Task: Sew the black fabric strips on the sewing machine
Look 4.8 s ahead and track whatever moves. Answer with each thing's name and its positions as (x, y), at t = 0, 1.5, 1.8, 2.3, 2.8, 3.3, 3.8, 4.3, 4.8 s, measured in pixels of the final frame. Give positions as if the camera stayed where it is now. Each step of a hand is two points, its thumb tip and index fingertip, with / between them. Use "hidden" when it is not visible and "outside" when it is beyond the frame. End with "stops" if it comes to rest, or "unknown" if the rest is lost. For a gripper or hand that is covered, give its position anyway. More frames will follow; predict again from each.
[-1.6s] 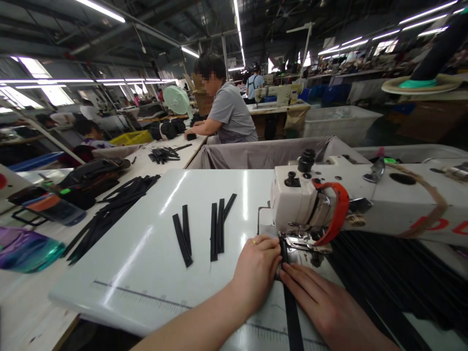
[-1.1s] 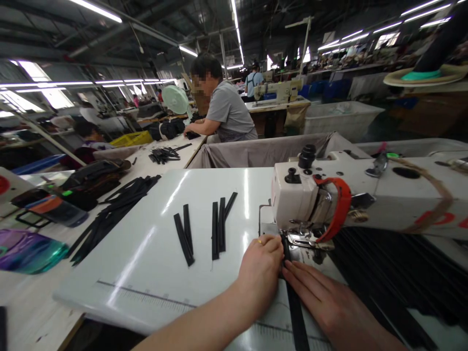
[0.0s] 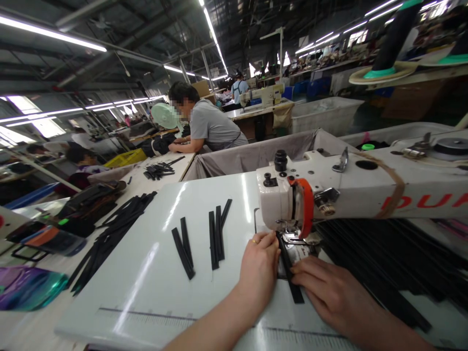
black fabric strip: (288, 267) (279, 238) (279, 237) (266, 224) (218, 219) stops
black fabric strip: hidden hidden hidden hidden (311, 290) (297, 307) (294, 300) (293, 296) (295, 289)
left hand: (279, 248)/(286, 253) (280, 243)/(284, 249) (280, 245)/(284, 253) (286, 244)/(278, 231) (289, 259)/(287, 260) (276, 243)/(276, 242) (278, 248)/(283, 253) (279, 246)/(282, 253) (278, 243)/(282, 251)
right hand: (308, 278)/(293, 286) (304, 263)/(281, 250) (305, 263)/(282, 249) (345, 294)/(329, 277) (319, 297)/(315, 288) (304, 283)/(274, 277) (305, 273)/(279, 259) (304, 271)/(278, 257) (301, 265)/(277, 252)

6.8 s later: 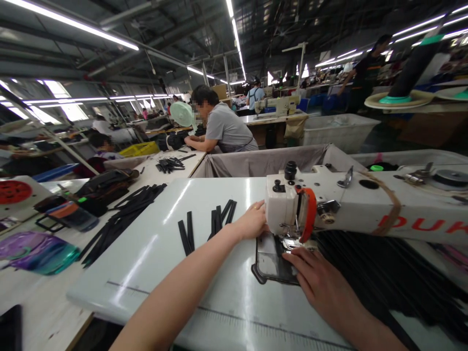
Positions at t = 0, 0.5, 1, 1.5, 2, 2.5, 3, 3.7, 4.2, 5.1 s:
black fabric strip: (278, 259) (275, 277) (283, 281) (283, 283) (284, 273) (282, 252) (281, 246) (280, 245) (277, 241) (254, 218)
right hand: (301, 267)/(283, 256) (290, 278)/(278, 263) (292, 285)/(281, 272) (293, 282)/(282, 274) (294, 277)/(283, 271) (294, 273)/(282, 269) (290, 265)/(281, 251) (292, 266)/(280, 255) stops

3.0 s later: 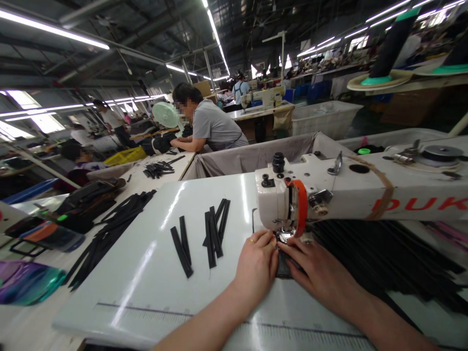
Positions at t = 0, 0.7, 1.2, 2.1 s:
black fabric strip: (278, 241) (278, 240) (274, 236) (248, 215)
left hand: (276, 250)/(284, 251) (277, 250)/(283, 246) (278, 249)/(280, 241) (255, 233)/(261, 225)

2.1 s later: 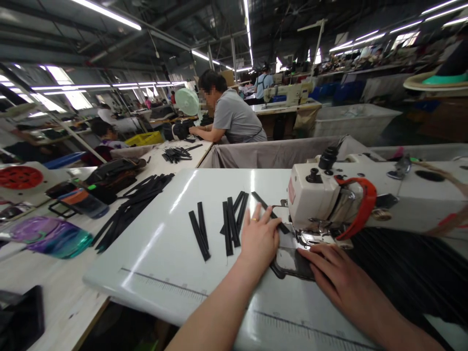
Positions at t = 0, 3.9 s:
black fabric strip: (269, 212) (233, 216)
right hand: (313, 266)/(299, 252) (306, 266)/(300, 267)

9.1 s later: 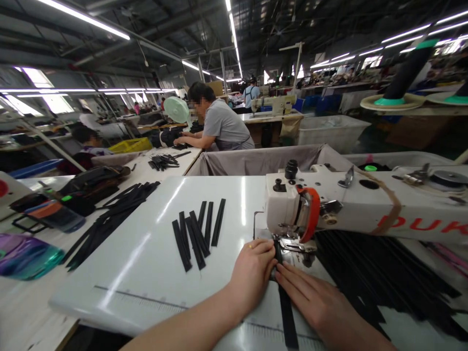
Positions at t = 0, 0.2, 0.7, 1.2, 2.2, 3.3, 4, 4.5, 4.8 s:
black fabric strip: (285, 297) (284, 298) (286, 298) (284, 279) (279, 247) (259, 221) (281, 281) (283, 283) (285, 281)
left hand: (277, 259)/(282, 259) (278, 258)/(283, 256) (277, 261)/(281, 262) (276, 248)/(280, 253) (277, 250)/(281, 257) (257, 222)/(259, 222) (277, 263)/(281, 262) stops
right hand: (303, 293)/(277, 278) (303, 291)/(277, 277) (303, 287)/(277, 272) (302, 280)/(280, 274) (297, 264)/(279, 254) (302, 268)/(283, 259) (289, 296)/(279, 278) (292, 287)/(280, 278) (293, 283)/(280, 273)

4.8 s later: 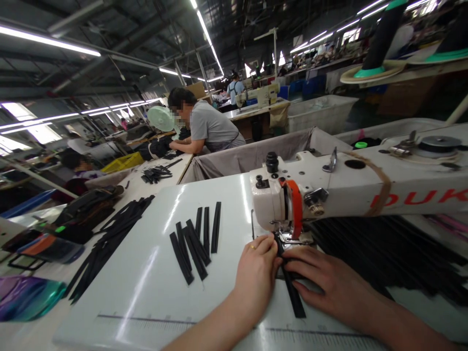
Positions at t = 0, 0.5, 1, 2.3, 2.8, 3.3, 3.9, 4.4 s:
black fabric strip: (289, 277) (281, 255) (277, 241) (277, 239) (261, 218) (214, 232) stops
black fabric strip: hidden hidden hidden hidden (336, 256) (291, 303) (293, 295) (293, 296)
left hand: (280, 258)/(284, 254) (276, 248)/(282, 252) (277, 251)/(283, 250) (277, 249)/(281, 246) (269, 231)/(275, 232) (281, 259)/(280, 253) (276, 250)/(280, 250) (277, 251)/(282, 252)
right hand: (297, 278)/(283, 270) (298, 278)/(290, 281) (293, 259)/(281, 248) (294, 259)/(281, 248) (344, 264)/(340, 254) unknown

